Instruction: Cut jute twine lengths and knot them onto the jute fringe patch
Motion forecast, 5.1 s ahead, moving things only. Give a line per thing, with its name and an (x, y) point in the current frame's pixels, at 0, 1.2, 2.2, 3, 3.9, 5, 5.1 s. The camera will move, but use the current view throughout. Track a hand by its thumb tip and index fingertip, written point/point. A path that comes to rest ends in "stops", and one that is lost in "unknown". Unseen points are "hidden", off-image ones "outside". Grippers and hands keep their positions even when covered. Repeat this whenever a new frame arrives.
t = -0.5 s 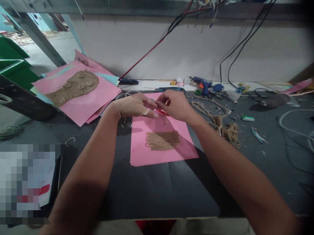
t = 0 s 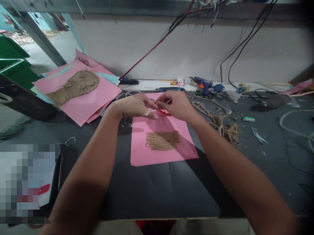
left hand: (157, 118)/(158, 112) (154, 108)/(155, 106) (155, 107)/(156, 105) (153, 103)/(152, 105) (158, 104)/(157, 100) stops

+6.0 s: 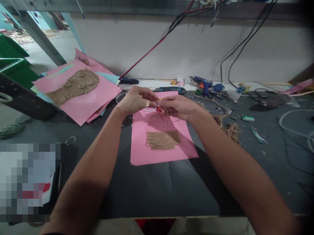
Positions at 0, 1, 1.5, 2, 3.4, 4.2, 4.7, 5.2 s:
jute twine strand: (158, 103) (157, 103) (157, 102) (158, 101) (167, 107) (161, 106) (162, 106) (160, 108)
left hand: (159, 105)/(159, 101) (155, 104)/(152, 101) (152, 102)/(150, 100) (148, 101)/(146, 98) (165, 110)/(168, 109) (159, 108)/(155, 113) (158, 110)/(154, 113) (157, 110)/(152, 114)
right hand: (156, 103)/(159, 104) (158, 104)/(162, 103) (163, 103)/(165, 104) (173, 103)/(174, 104) (167, 114)/(172, 115) (171, 111)/(168, 106) (177, 110)/(176, 107) (185, 114)/(179, 110)

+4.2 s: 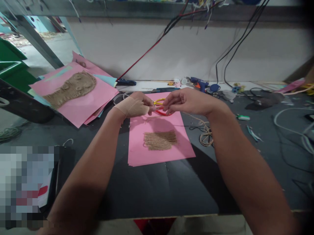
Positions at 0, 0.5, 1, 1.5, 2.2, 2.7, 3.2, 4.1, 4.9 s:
red and yellow handled scissors: (156, 106) (156, 106) (156, 106) (156, 106) (156, 106) (155, 105) (174, 71) (171, 129) (175, 131)
jute twine strand: (157, 108) (158, 107) (156, 109) (153, 112) (154, 114) (153, 114) (152, 108) (151, 102) (158, 108)
left hand: (155, 110)/(152, 114) (154, 112)/(151, 114) (153, 111)/(149, 116) (154, 112)/(150, 116) (155, 115)/(153, 120) (153, 115)/(151, 119) (155, 109)/(150, 115) (153, 104)/(150, 107) (155, 110)/(154, 112)
right hand: (167, 112)/(164, 107) (172, 111)/(172, 108) (180, 115)/(175, 111) (182, 103)/(180, 100) (184, 96)/(183, 94) (162, 110)/(158, 106) (179, 87)/(181, 79) (180, 131)/(169, 139) (178, 130)/(176, 146)

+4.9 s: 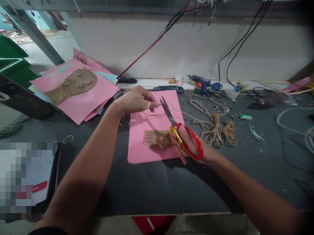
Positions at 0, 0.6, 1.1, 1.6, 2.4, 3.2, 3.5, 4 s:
right hand: (178, 128)/(177, 144) (171, 132)/(174, 144) (171, 131)/(172, 142) (169, 135)/(173, 142) (176, 132)/(174, 144) (172, 133)/(174, 143) (171, 133)/(172, 143) (167, 136)/(172, 143)

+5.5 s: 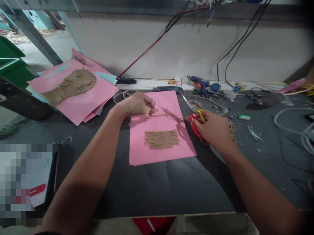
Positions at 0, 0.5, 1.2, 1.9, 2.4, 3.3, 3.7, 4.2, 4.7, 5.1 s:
red and yellow handled scissors: (194, 116) (191, 121) (160, 156) stops
jute twine strand: (155, 112) (152, 108) (146, 101) (148, 101) (163, 104) (170, 113) (168, 112) (167, 111) (168, 108) (169, 106)
left hand: (153, 113)/(154, 114) (152, 110)/(151, 108) (150, 100)/(148, 101) (153, 101)/(152, 100) (170, 99)/(167, 104) (179, 107)/(174, 111) (175, 105)/(172, 105) (173, 105)/(172, 105) (178, 100)/(173, 105) (179, 97)/(177, 104)
right hand: (192, 118)/(198, 120) (187, 124)/(188, 118) (172, 158)/(168, 150) (177, 126)/(175, 120) (180, 126)/(179, 110) (173, 135)/(169, 126) (172, 134)/(169, 129) (173, 134)/(169, 129) (173, 136)/(167, 128) (171, 134)/(169, 128)

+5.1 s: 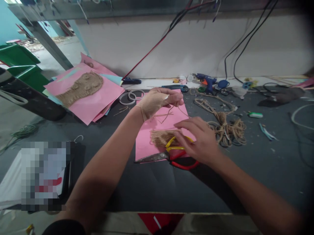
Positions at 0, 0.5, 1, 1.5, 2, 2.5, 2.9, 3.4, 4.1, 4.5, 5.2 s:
jute twine strand: (174, 104) (174, 103) (172, 103) (178, 107) (183, 116) (183, 117) (182, 117) (181, 114) (163, 98) stops
left hand: (184, 95)/(182, 102) (186, 91)/(183, 98) (179, 95)/(178, 100) (179, 105)/(180, 105) (182, 119)/(182, 117) (182, 121)/(182, 119) (181, 121)/(182, 120) (185, 113)/(183, 112) (169, 94)/(168, 96) (167, 94)/(164, 96) (162, 93)/(161, 96)
right hand: (176, 133)/(174, 126) (163, 141)/(157, 128) (179, 126)/(174, 124) (184, 119)/(185, 113) (186, 118)/(184, 117) (186, 119)/(184, 119) (186, 119)/(185, 119) (183, 122)/(186, 113) (162, 101)/(166, 103) (166, 101)/(169, 104) (169, 102)/(168, 108)

